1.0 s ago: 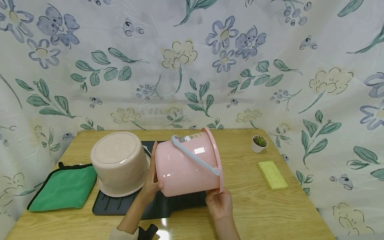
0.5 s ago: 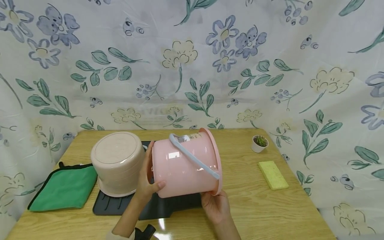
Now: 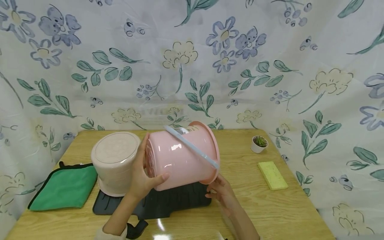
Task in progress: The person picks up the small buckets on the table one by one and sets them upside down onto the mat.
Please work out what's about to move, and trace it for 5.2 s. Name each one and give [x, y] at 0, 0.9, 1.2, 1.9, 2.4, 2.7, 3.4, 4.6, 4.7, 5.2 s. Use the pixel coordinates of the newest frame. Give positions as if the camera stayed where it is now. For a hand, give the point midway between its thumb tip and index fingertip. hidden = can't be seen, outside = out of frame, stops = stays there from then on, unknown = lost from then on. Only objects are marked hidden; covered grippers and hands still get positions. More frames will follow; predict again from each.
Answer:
left hand: [154, 153] [165, 148] [166, 150] [172, 147] [174, 143] [176, 141] [179, 138] [185, 133] stops
right hand: [203, 177] [204, 182] [203, 186] [202, 189] stops

